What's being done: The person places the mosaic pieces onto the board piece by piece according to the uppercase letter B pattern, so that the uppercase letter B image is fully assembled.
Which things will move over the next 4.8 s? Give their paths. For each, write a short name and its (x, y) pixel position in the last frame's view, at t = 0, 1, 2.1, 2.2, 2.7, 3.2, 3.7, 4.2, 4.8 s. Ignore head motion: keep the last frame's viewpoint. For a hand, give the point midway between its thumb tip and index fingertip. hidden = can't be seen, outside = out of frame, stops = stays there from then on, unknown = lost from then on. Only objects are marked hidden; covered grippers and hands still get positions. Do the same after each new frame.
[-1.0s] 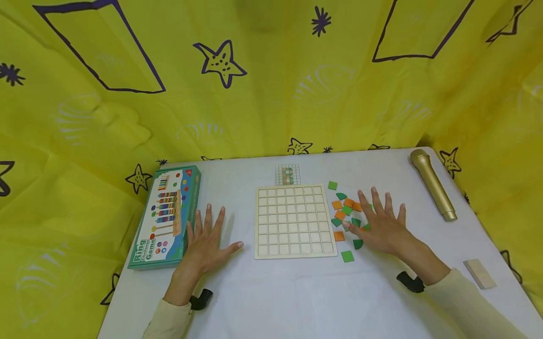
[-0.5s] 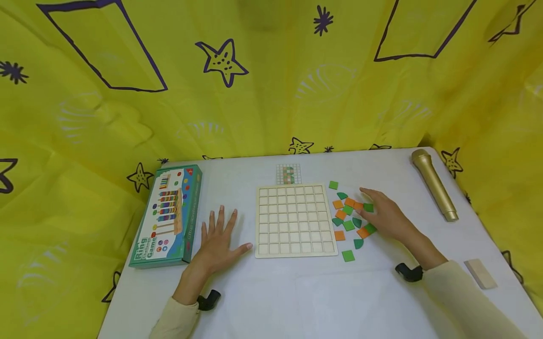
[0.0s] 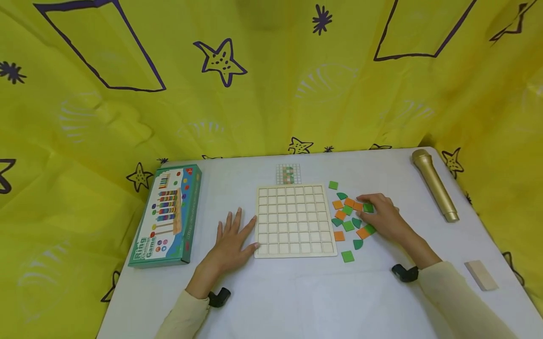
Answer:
orange square tile: (358, 206) (357, 198) (288, 197) (285, 199) stops
right hand: (362, 206) (361, 198) (291, 197) (287, 199) (284, 200) (284, 202) (307, 190) (338, 183) (336, 183)

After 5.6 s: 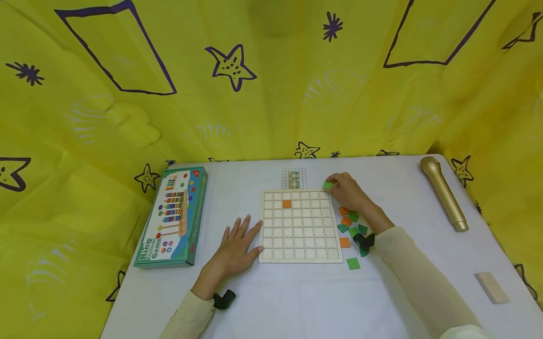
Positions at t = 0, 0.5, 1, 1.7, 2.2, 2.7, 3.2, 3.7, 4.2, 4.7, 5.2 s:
light green square tile: (327, 186) (303, 199) (297, 204) stops
dark green quarter-circle tile: (347, 201) (347, 201) (347, 201) (347, 201) (347, 198) (346, 195) (343, 194) (344, 194) (329, 195) (308, 202) (306, 204)
right hand: (331, 185) (305, 199) (301, 204) (301, 206) (335, 193) (349, 196) (348, 194) (346, 194) (331, 196) (310, 203) (308, 207)

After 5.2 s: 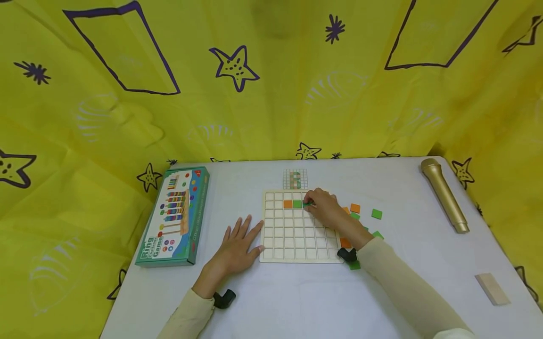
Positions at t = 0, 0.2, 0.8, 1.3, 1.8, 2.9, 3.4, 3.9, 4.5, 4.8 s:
light green square tile: (377, 214) (377, 214) (377, 213) (378, 212) (380, 211) (357, 203) (305, 212) (291, 213) stops
right hand: (309, 208) (309, 208) (350, 198) (378, 212) (383, 213) (358, 204) (308, 213) (293, 216) stops

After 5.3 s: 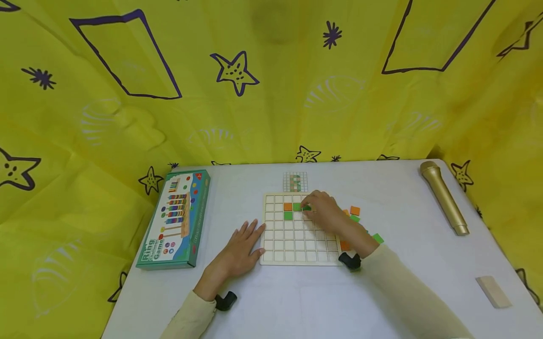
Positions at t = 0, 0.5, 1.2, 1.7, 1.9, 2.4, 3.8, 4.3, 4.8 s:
orange square tile: (355, 211) (355, 211) (356, 206) (353, 203) (350, 201) (329, 205) (307, 216) stops
right hand: (306, 211) (356, 203) (361, 206) (358, 203) (354, 202) (333, 205) (322, 213) (350, 210) (346, 208)

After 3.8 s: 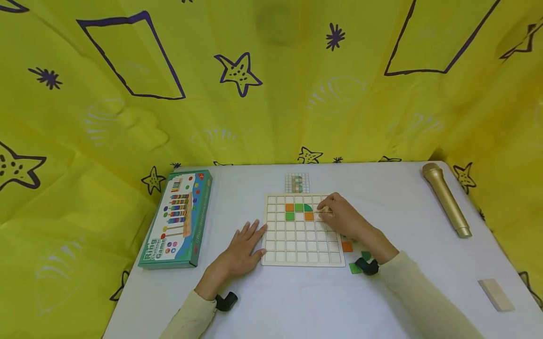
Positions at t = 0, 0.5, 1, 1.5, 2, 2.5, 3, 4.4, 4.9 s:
orange square tile: (346, 215) (346, 215) (344, 209) (342, 210) (326, 207) (293, 225) stops
right hand: (324, 214) (352, 211) (348, 209) (346, 210) (329, 208) (295, 227) (293, 229) (359, 211) (361, 213)

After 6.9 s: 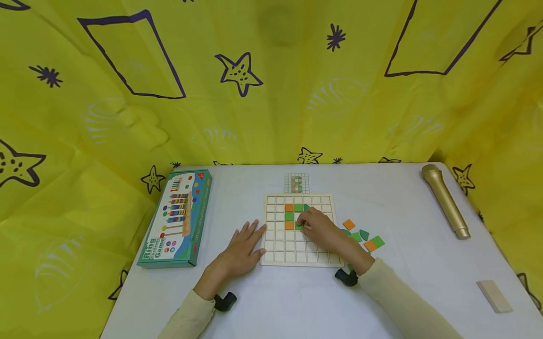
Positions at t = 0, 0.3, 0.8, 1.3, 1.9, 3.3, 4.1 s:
dark green quarter-circle tile: (364, 234) (364, 234) (364, 234) (364, 234) (366, 226) (359, 220) (313, 227)
right hand: (304, 229) (303, 229) (322, 223) (370, 235) (372, 228) (360, 223) (315, 231)

